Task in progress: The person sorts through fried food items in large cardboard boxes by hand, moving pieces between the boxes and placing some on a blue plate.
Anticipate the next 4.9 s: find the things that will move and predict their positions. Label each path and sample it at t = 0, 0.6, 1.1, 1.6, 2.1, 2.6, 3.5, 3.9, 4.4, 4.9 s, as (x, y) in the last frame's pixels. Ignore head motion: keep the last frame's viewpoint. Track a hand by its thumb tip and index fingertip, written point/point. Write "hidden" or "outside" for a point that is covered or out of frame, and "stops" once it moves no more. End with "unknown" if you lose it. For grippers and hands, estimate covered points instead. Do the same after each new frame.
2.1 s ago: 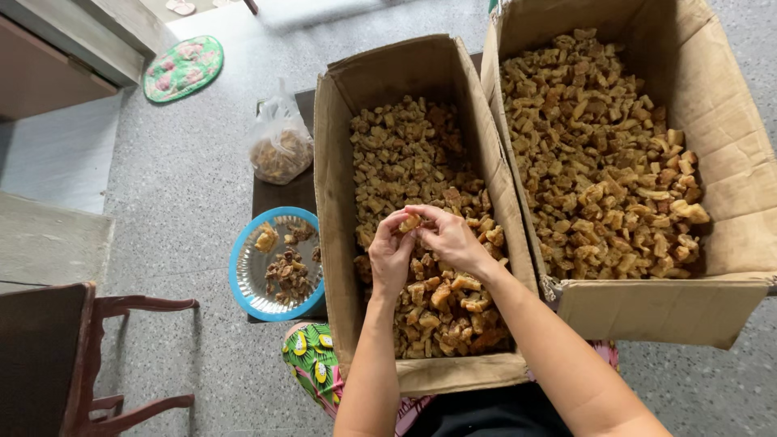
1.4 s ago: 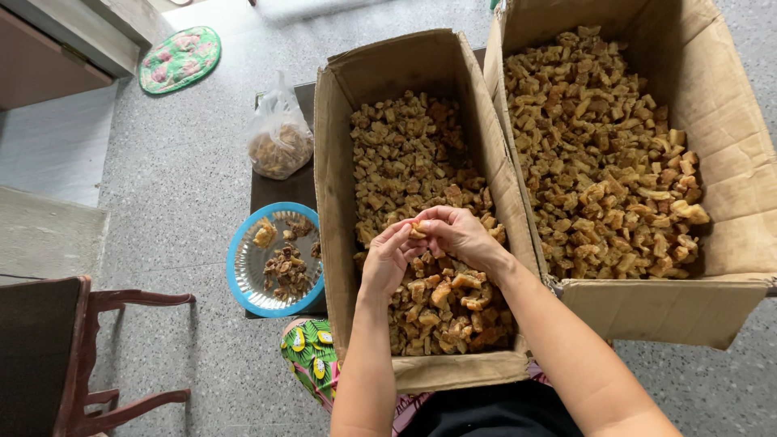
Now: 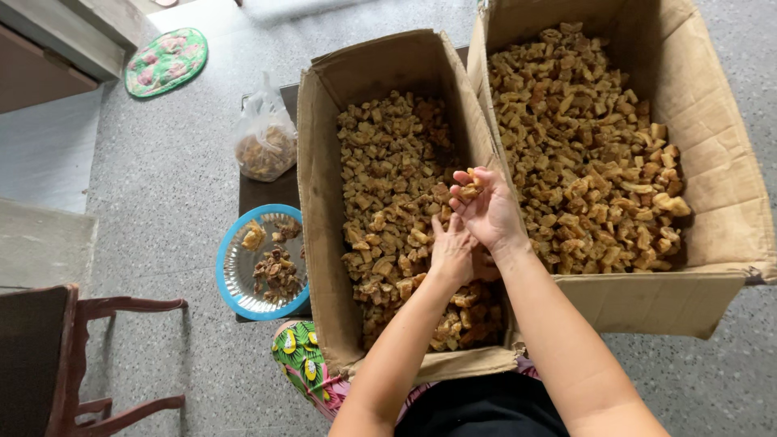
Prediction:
handful of fried pieces: (471, 187) (457, 198) (423, 220) (413, 219) (415, 218) (421, 219) (407, 229) (421, 219) (422, 231) (404, 233)
left hand: (476, 268)/(487, 218) (411, 234)/(406, 213) (416, 232)/(408, 208) (404, 231)/(399, 215) (401, 227)/(396, 214) (400, 231)/(401, 219) (392, 229)/(396, 222) (395, 225)/(398, 214) (358, 211)/(371, 204) (381, 217)/(383, 207)
right hand: (483, 167)/(475, 169) (463, 171)/(454, 178) (431, 200)/(424, 201) (421, 212)/(414, 206) (414, 220)/(410, 211) (428, 210)/(423, 205) (410, 223)/(399, 217) (441, 193)/(417, 200) (427, 200)/(414, 211) (421, 203)/(401, 221)

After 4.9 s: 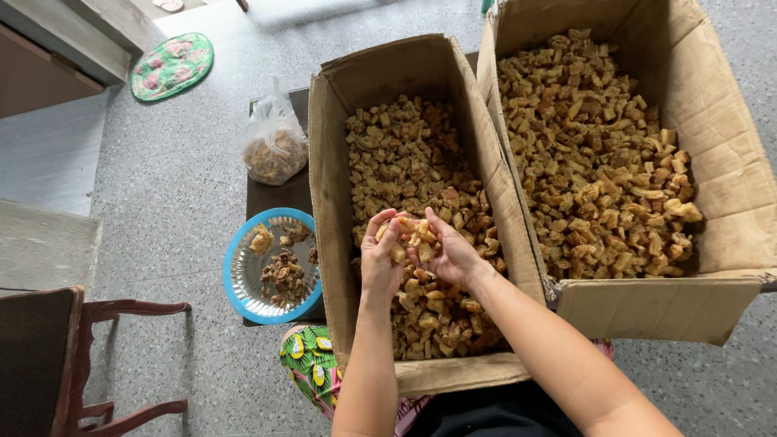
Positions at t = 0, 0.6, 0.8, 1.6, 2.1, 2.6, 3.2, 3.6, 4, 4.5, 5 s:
handful of fried pieces: (414, 237) (402, 237) (403, 239) (410, 235) (412, 237) (429, 228) (425, 234) (444, 226) (435, 229) (422, 236) (415, 234)
left hand: (392, 220)/(393, 210) (383, 223)/(386, 216) (387, 224)/(389, 220) (387, 223)/(398, 222) (371, 222)/(389, 221) (409, 209)/(408, 191) (414, 232)/(402, 195) (414, 215)/(418, 200) (385, 219)/(385, 208) (406, 222)/(416, 215) (399, 226)/(405, 216)
right hand: (431, 207)/(411, 224) (405, 237)/(400, 227) (399, 244)/(396, 226) (415, 226)/(402, 223) (425, 222)/(408, 215) (463, 196)/(429, 205) (449, 205)/(413, 211) (466, 196)/(430, 201) (461, 196)/(426, 205) (432, 209)/(412, 219) (417, 221)/(408, 223)

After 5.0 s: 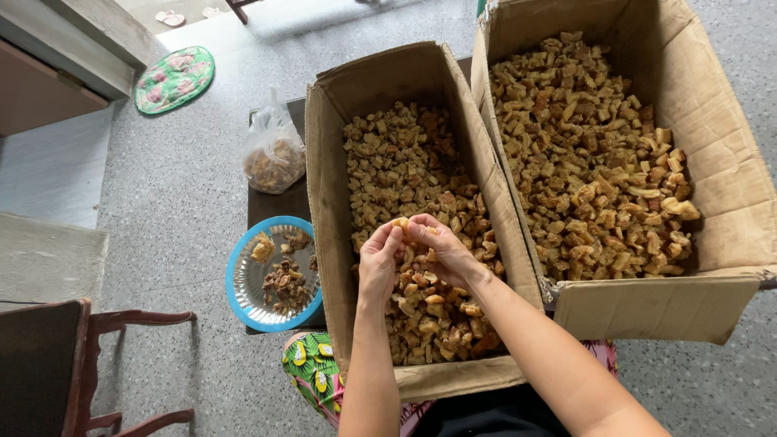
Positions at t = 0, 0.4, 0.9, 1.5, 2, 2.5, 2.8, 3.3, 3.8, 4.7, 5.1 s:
handful of fried pieces: (412, 237) (413, 230) (417, 243) (428, 233) (490, 189) hidden hidden hidden hidden hidden hidden
left hand: (396, 229)/(402, 219) (406, 229)/(404, 220) (400, 230)/(403, 221) (419, 233)/(411, 216) (362, 227)/(360, 219) (452, 239)/(414, 190) (438, 251)/(420, 214) (402, 248)/(407, 212) (398, 252)/(405, 210) (412, 232)/(406, 228) (416, 235)/(411, 221)
right hand: (414, 224)/(404, 226) (414, 223)/(408, 226) (418, 222)/(405, 231) (435, 208)/(419, 213) (503, 160)/(483, 168) (552, 150)/(566, 128) (445, 187)/(445, 176) (449, 197)/(429, 208) (445, 204)/(430, 200) (436, 207)/(426, 211) (422, 228)/(417, 219)

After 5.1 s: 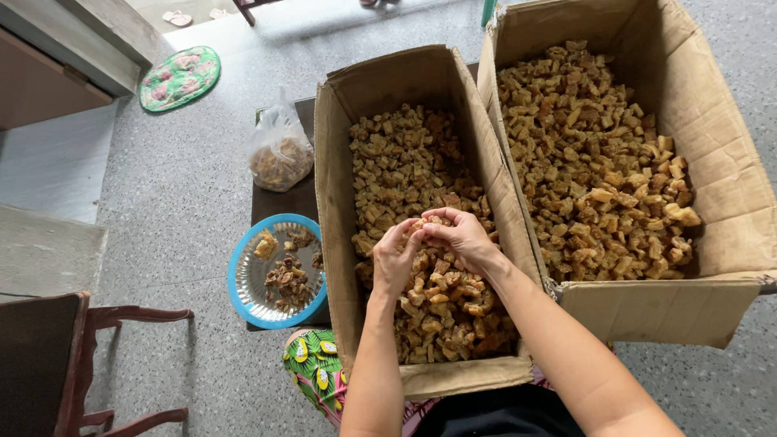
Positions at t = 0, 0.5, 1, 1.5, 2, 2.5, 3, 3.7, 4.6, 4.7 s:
handful of fried pieces: (424, 226) (422, 219) (441, 223) (423, 238) (414, 232) (409, 233) (413, 228) (424, 227) (415, 226) (416, 223)
left hand: (422, 230)/(417, 216) (403, 220)/(406, 207) (382, 218)/(388, 205) (406, 226)/(407, 211) (383, 224)/(390, 211) (386, 229)/(387, 222) (396, 220)/(404, 217) (391, 218)/(404, 202) (404, 224)/(402, 209) (408, 226)/(403, 209)
right hand: (428, 223)/(423, 215) (442, 206)/(431, 204) (461, 197)/(438, 199) (437, 204)/(418, 220) (443, 199)/(425, 212) (435, 211)/(436, 208) (431, 216)/(430, 209) (453, 193)/(439, 205) (422, 223)/(411, 217) (422, 220)/(416, 215)

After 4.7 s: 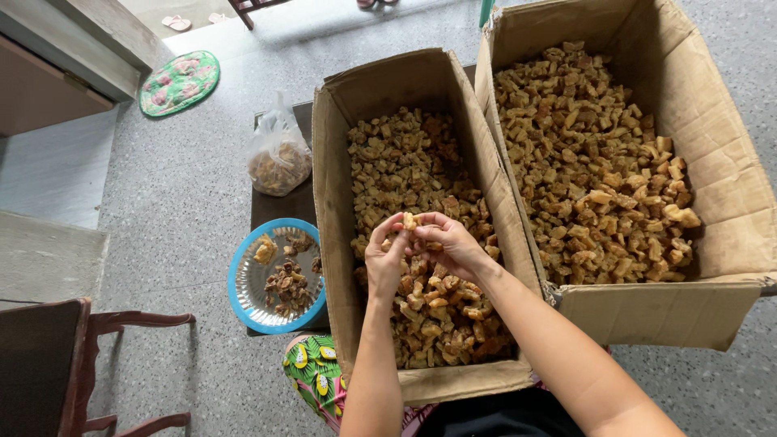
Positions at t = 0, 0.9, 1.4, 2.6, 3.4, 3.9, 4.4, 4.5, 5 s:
handful of fried pieces: (413, 228) (407, 234) (411, 228) (441, 233) (428, 238) (435, 233) (423, 235) (423, 234) (417, 242)
left hand: (405, 232)/(400, 214) (388, 227)/(395, 212) (405, 237)/(406, 216) (434, 233)/(433, 217) (403, 227)/(406, 211) (435, 249)/(410, 206) (383, 242)/(367, 212) (379, 232)/(371, 211) (394, 230)/(389, 221)
right hand: (419, 226)/(413, 220) (425, 228)/(413, 216) (418, 226)/(410, 219) (448, 199)/(421, 208) (444, 210)/(417, 216) (456, 205)/(426, 214) (437, 210)/(424, 211) (433, 214)/(423, 213) (417, 229)/(405, 219)

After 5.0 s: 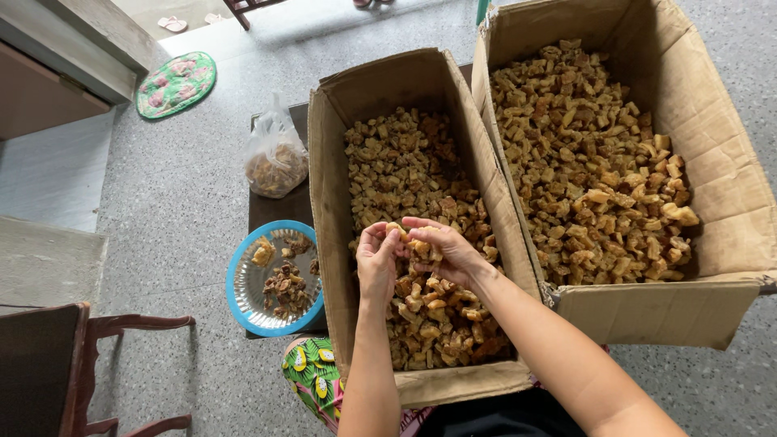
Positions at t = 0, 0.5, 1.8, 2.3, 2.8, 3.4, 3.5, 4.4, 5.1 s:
handful of fried pieces: (414, 244) (402, 242) (540, 178) hidden hidden hidden hidden hidden hidden
handful of fried pieces: hidden hidden hidden hidden (378, 230) (426, 233) (428, 232) (424, 236) (453, 225)
left hand: (391, 232)/(386, 223) (387, 226)/(397, 234) (355, 228)/(350, 220) (390, 243)/(362, 224) (387, 236)/(381, 219) (390, 235)/(383, 213) (402, 244)/(398, 222) (414, 235)/(409, 217) (362, 231)/(352, 219)
right hand: (414, 231)/(402, 221) (408, 238)/(401, 242) (559, 149)/(535, 154) (549, 172)/(556, 156) (433, 211)/(429, 210) (440, 202)/(416, 209) (444, 203)/(421, 206) (446, 207)/(421, 219) (468, 192)/(452, 203)

